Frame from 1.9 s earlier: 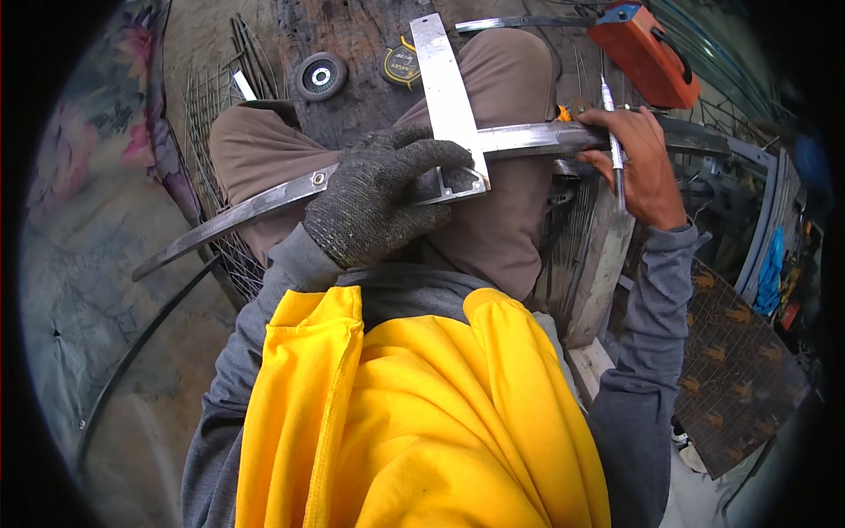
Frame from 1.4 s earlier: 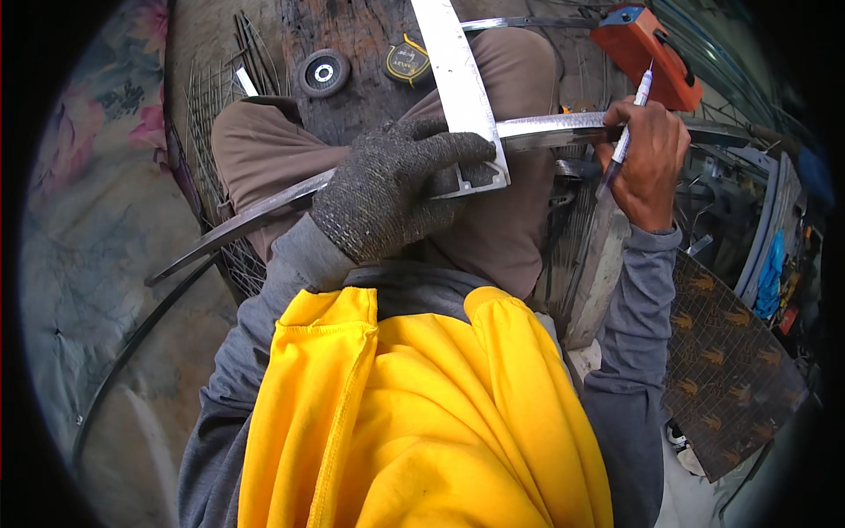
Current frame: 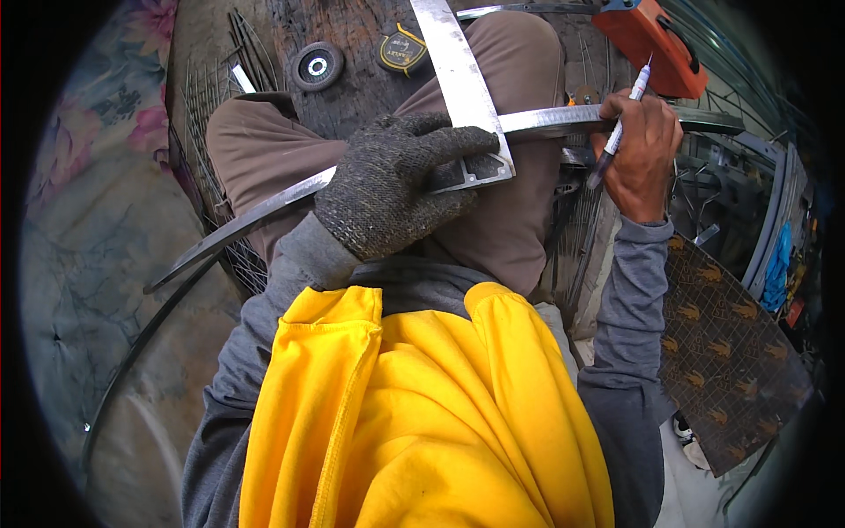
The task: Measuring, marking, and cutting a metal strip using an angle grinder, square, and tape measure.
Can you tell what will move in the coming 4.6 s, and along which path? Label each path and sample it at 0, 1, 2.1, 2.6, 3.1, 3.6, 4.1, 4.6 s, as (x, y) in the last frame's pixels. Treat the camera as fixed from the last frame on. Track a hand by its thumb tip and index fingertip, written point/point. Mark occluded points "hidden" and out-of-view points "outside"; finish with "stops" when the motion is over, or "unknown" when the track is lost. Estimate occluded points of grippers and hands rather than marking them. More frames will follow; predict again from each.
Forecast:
long shiny metal strip: (436, 140) (439, 148) (438, 149) (437, 170) (401, 180) (398, 188) (428, 174) (422, 175)
steel try square: (471, 103) (471, 101) (473, 99) (446, 144) (296, 94) (351, 1) outside outside
white marker pen: (622, 123) (600, 191) (639, 183) (624, 152) (621, 159) (615, 163) (616, 156) (595, 151)
left hand: (459, 195)/(485, 143) (462, 198)/(488, 150) (466, 204)/(492, 157) (436, 248)/(443, 199) (305, 133)/(290, 83) (326, 36)/(337, 17) (345, 80)/(357, 45) (429, 164)/(430, 134)
right hand: (601, 128)/(607, 103) (561, 149)/(535, 139) (592, 144)/(584, 122) (594, 149)/(606, 130) (598, 152)/(610, 135) (597, 160)/(605, 142) (596, 159)/(605, 134) (580, 147)/(582, 96)

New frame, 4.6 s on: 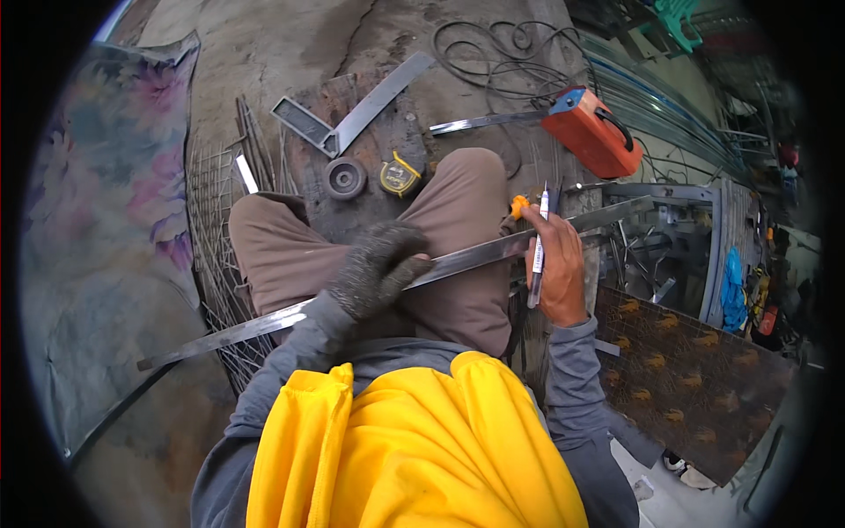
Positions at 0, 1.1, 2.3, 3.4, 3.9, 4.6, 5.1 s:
long shiny metal strip: (412, 276) (379, 281) (376, 284) (371, 287) (371, 287) (387, 277) (370, 193)
white marker pen: (539, 248) (503, 221) (512, 231) (467, 255) (431, 224) (364, 223) (370, 221)
left hand: (420, 267)/(421, 245) (441, 255)/(437, 247) (395, 196)/(399, 178) (442, 260)/(441, 239) (403, 235)/(404, 209) (349, 226)/(346, 205) (320, 234)/(327, 198)
right hand: (529, 247)/(527, 210) (530, 192)/(479, 223) (540, 216)/(491, 218) (495, 226)/(441, 215) (442, 229)/(420, 207) (541, 240)/(540, 211) (555, 151)/(559, 124)

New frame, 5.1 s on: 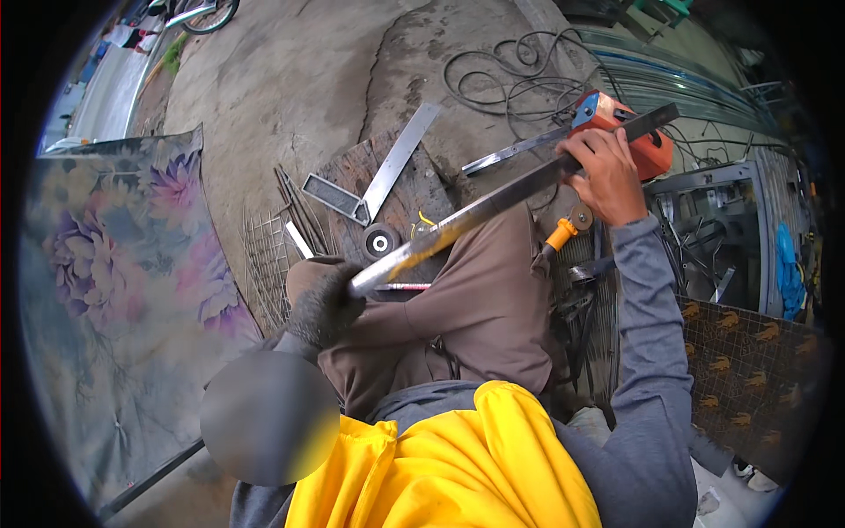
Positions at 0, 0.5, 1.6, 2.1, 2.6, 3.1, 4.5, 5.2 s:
long shiny metal strip: (396, 261) (400, 180) (417, 187) (400, 181) (402, 170) (395, 180) (388, 171) (384, 178)
yellow-orange angle grinder: (560, 236) (560, 236) (564, 250) (561, 223) (613, 172) (616, 192) (635, 190) (624, 203)
left hand: (360, 304)/(359, 270) (373, 193)/(372, 172) (428, 182)/(423, 151) (434, 178)/(431, 146) (436, 173)/(432, 146) (450, 174)/(446, 147) (572, 301)/(573, 240) (460, 159)/(446, 135)
right hand: (566, 177)/(563, 148) (544, 144)/(542, 123) (539, 263)/(554, 272) (565, 238)/(558, 250) (600, 211)/(609, 205) (612, 227)/(622, 210) (649, 207)/(641, 192) (629, 226)/(630, 214)

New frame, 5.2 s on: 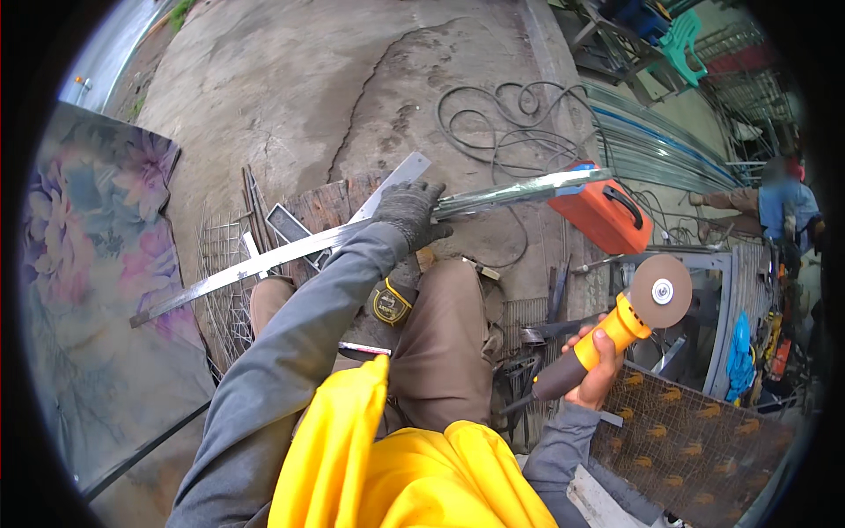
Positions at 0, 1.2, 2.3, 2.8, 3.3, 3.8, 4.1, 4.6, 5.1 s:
yellow-orange angle grinder: (606, 338) (544, 263) (528, 255) (526, 253) stops
left hand: (446, 220)/(437, 190) (429, 228)/(421, 208) (432, 229)/(427, 206) (434, 227)/(430, 205) stops
right hand: (601, 333)/(603, 315) (523, 267)/(537, 255) (507, 260)/(525, 250) stops

